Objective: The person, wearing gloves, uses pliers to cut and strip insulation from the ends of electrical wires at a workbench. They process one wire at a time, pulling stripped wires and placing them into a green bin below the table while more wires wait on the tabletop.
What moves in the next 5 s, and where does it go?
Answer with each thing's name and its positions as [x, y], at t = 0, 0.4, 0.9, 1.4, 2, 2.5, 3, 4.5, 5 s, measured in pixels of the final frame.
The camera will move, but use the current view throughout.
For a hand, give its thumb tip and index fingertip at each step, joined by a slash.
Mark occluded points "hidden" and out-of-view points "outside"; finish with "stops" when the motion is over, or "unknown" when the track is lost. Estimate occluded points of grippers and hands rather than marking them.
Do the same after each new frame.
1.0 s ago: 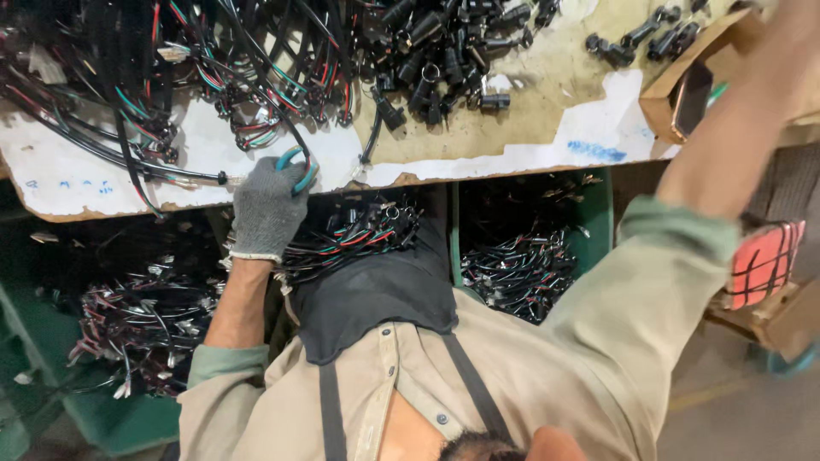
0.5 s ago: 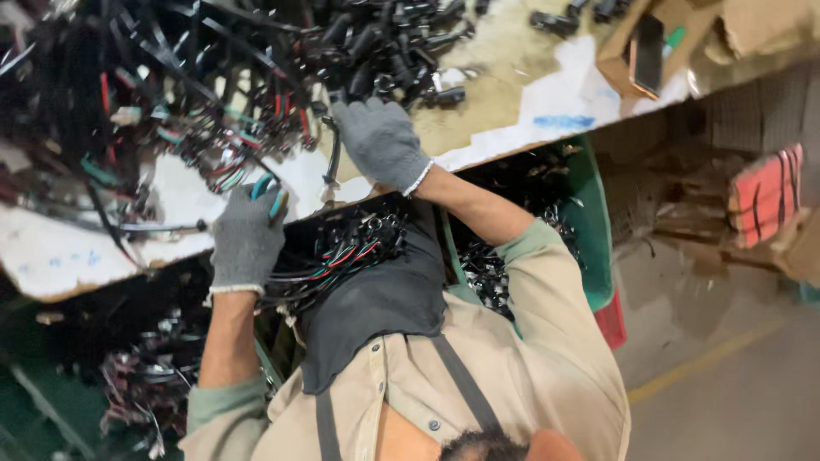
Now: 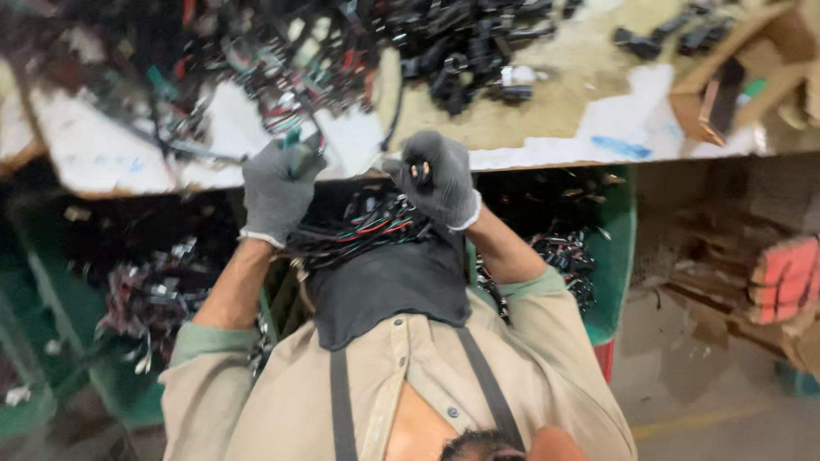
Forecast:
teal-handled pliers: [300, 147] [341, 179] [368, 300] [379, 115] [345, 133] [344, 170] [341, 190] [284, 84] [344, 149]
black cable with colored wires: [332, 115] [353, 116] [318, 184] hidden hidden hidden hidden hidden hidden
black cable with colored wires: hidden hidden hidden hidden [364, 88] [395, 132] [390, 140] [311, 222] hidden
black cylindrical socket: [420, 172] [394, 200] hidden hidden hidden hidden hidden hidden hidden
black cylindrical socket: hidden hidden hidden hidden [497, 92] [395, 203] [404, 211] hidden hidden
left hand: [322, 160]/[318, 149] [376, 191]/[375, 162] [405, 267]/[414, 249] [368, 122]/[365, 120] [353, 146]/[350, 127] [373, 192]/[372, 158] [373, 205]/[361, 187] [311, 93]/[283, 93] [348, 162]/[349, 151]
right hand: [391, 165]/[411, 150] [373, 236]/[367, 184] [373, 248]/[359, 230] [419, 135]/[437, 103] [497, 101]/[483, 88] [376, 235]/[381, 184] [379, 237]/[392, 196] [391, 213]/[379, 186] [440, 104]/[458, 85]

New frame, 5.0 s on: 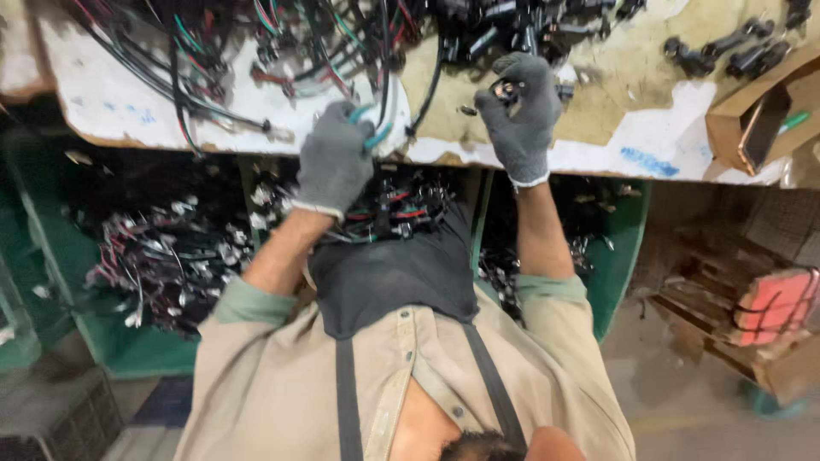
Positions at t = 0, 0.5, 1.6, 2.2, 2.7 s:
teal-handled pliers: [368, 125] [347, 110] [346, 154] [394, 157] [331, 226]
black cable with colored wires: [384, 70] [389, 68] [379, 97] [412, 106] [372, 141]
black cylindrical socket: [507, 93] [438, 163] [438, 182] [429, 195] hidden
left hand: [369, 139]/[372, 128] [374, 133]/[374, 111] [389, 179]/[381, 171] [410, 194]/[408, 175] [399, 210]/[398, 219]
right hand: [476, 92]/[500, 74] [411, 162]/[433, 148] [410, 187]/[428, 169] [400, 230]/[399, 180] [390, 225]/[387, 210]

